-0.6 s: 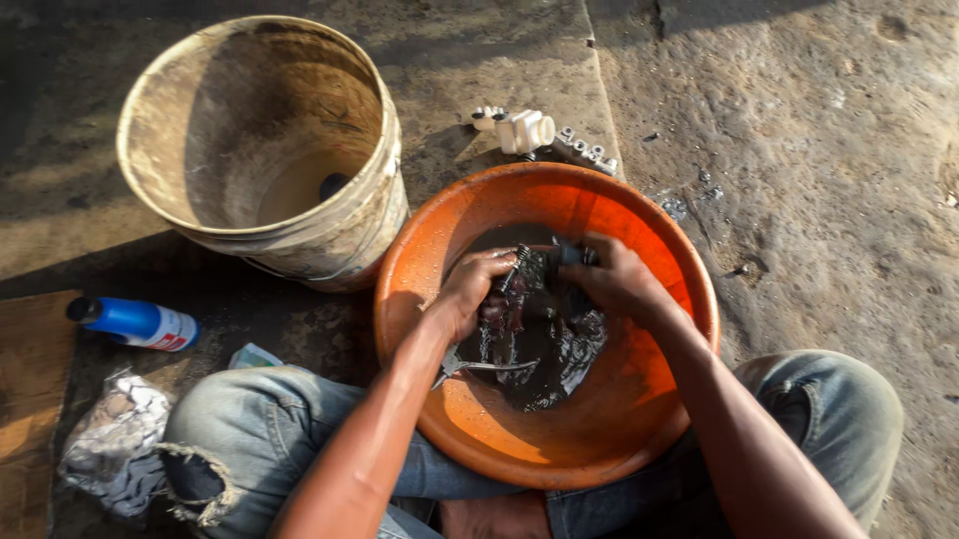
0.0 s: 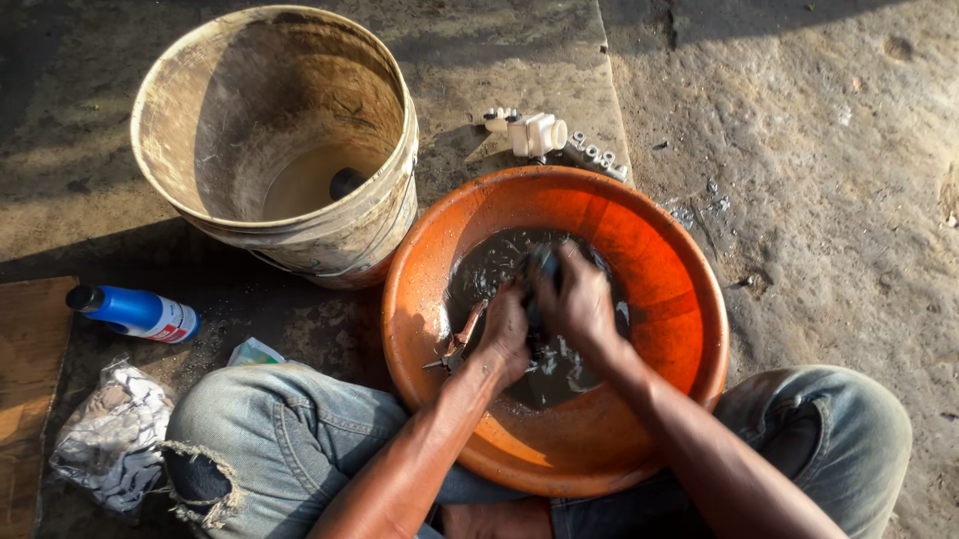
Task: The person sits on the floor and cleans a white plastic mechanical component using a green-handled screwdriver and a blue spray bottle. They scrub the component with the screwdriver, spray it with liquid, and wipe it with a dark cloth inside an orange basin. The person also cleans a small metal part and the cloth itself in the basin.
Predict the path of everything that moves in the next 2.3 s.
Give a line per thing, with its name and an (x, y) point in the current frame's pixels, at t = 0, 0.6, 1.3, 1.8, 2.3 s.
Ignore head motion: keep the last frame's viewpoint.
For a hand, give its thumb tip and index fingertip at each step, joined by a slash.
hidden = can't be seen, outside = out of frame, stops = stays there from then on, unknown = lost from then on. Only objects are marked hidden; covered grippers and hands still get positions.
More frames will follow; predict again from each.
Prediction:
dark wet cloth: (545, 269) (563, 255) (559, 317) (533, 269) (497, 285)
small dark ribbed metal part: (521, 289) (516, 300) (497, 290) hidden hidden
left hand: (521, 281)/(546, 280) (522, 258)/(526, 274) (479, 246)/(506, 256) (502, 279)/(528, 274) (476, 249)/(496, 266)
right hand: (540, 265)/(546, 251) (576, 240)/(585, 236) (551, 323)/(556, 305) (532, 265)/(533, 270) (506, 309)/(500, 285)

